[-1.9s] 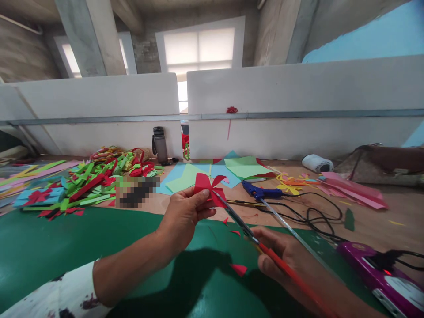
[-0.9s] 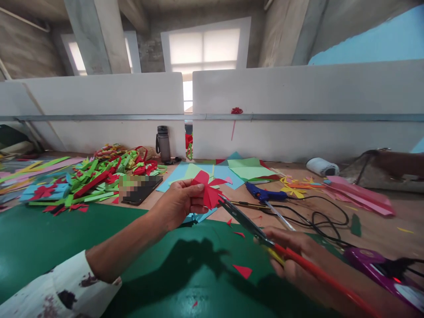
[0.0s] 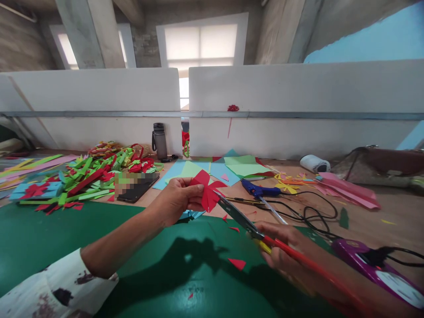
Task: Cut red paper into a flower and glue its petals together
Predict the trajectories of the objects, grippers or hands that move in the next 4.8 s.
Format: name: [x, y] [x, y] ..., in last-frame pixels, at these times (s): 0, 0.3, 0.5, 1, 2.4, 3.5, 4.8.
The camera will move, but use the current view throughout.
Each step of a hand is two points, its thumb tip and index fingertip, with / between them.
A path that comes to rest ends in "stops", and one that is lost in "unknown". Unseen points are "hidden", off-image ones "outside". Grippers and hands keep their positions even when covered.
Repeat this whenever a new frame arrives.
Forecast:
right hand: [265, 248]/[248, 245] [265, 248]/[244, 241] [261, 249]/[242, 236] [257, 252]/[249, 250] [254, 258]/[250, 253] [257, 253]/[242, 252] [259, 266]/[250, 250]

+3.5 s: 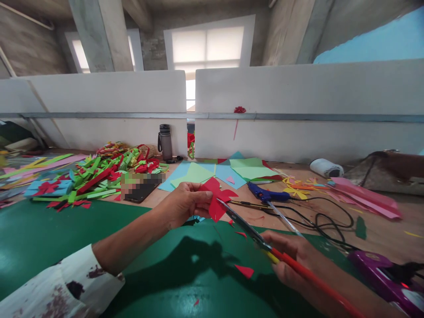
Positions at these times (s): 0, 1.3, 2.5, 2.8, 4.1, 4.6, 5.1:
red paper flower cutout: [217, 196] [211, 190] [228, 213] [222, 209] [238, 230] [211, 189] [210, 188]
scissors with red and yellow handles: [269, 249] [268, 244] [262, 221] [262, 219] [272, 213] [268, 224] [263, 236]
left hand: [217, 194]/[215, 198] [212, 187]/[209, 188] [232, 216]/[231, 219] [226, 210]/[222, 213] [238, 235]/[232, 236] [208, 192]/[207, 189] [210, 192]/[208, 189]
right hand: [269, 263]/[251, 260] [269, 277]/[259, 258] [246, 232]/[250, 220] [248, 230]/[250, 219] [253, 218]/[256, 205] unknown

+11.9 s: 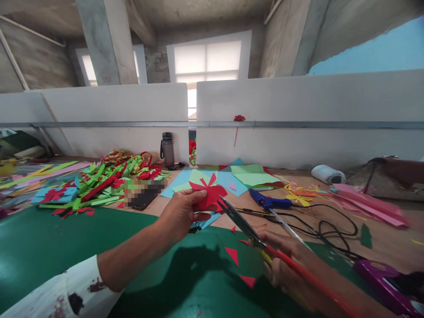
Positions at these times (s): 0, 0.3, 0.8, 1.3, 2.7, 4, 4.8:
red paper flower cutout: [209, 193] [211, 197] [211, 198] [244, 224] [212, 195] [216, 197] [216, 197]
scissors with red and yellow handles: [265, 247] [267, 246] [266, 244] [280, 228] [266, 249] stops
left hand: [208, 193]/[210, 192] [212, 198]/[209, 196] [216, 201]/[210, 199] [247, 229]/[243, 228] [209, 194]/[206, 192] [214, 196]/[211, 194] [214, 196]/[211, 195]
right hand: [267, 256]/[246, 252] [270, 251]/[245, 242] [266, 249]/[246, 242] [258, 232]/[260, 214] [283, 267]/[254, 255] [268, 268]/[251, 258] [264, 265]/[252, 259]

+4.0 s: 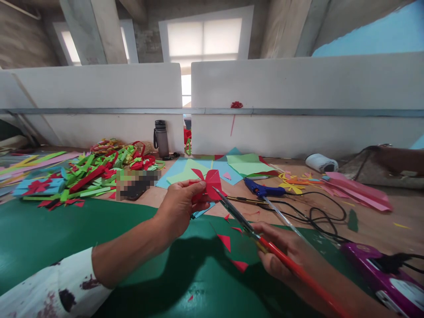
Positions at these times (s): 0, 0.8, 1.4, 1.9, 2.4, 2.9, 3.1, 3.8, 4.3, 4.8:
right hand: [260, 257]/[244, 245] [256, 254]/[244, 246] [257, 252]/[248, 250] [255, 256]/[244, 244] [252, 256]/[243, 238] [250, 258]/[244, 241] [248, 255]/[241, 242] [248, 253]/[241, 240] [253, 257]/[241, 240] [251, 251]/[246, 248]

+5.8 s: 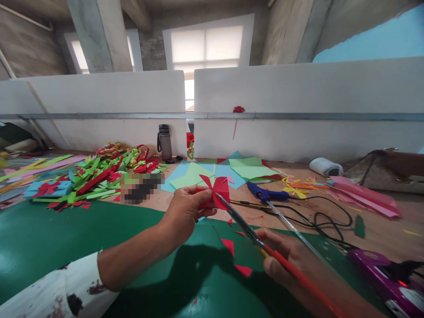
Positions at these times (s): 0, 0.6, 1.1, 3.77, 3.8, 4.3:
red paper flower cutout: [216, 192] [216, 191] [217, 191] [203, 190] [203, 191] [206, 195]
left hand: [213, 191]/[211, 193] [214, 191]/[212, 192] [213, 191]/[212, 192] [200, 191]/[196, 190] [200, 191]/[196, 190] [204, 195]/[201, 194]

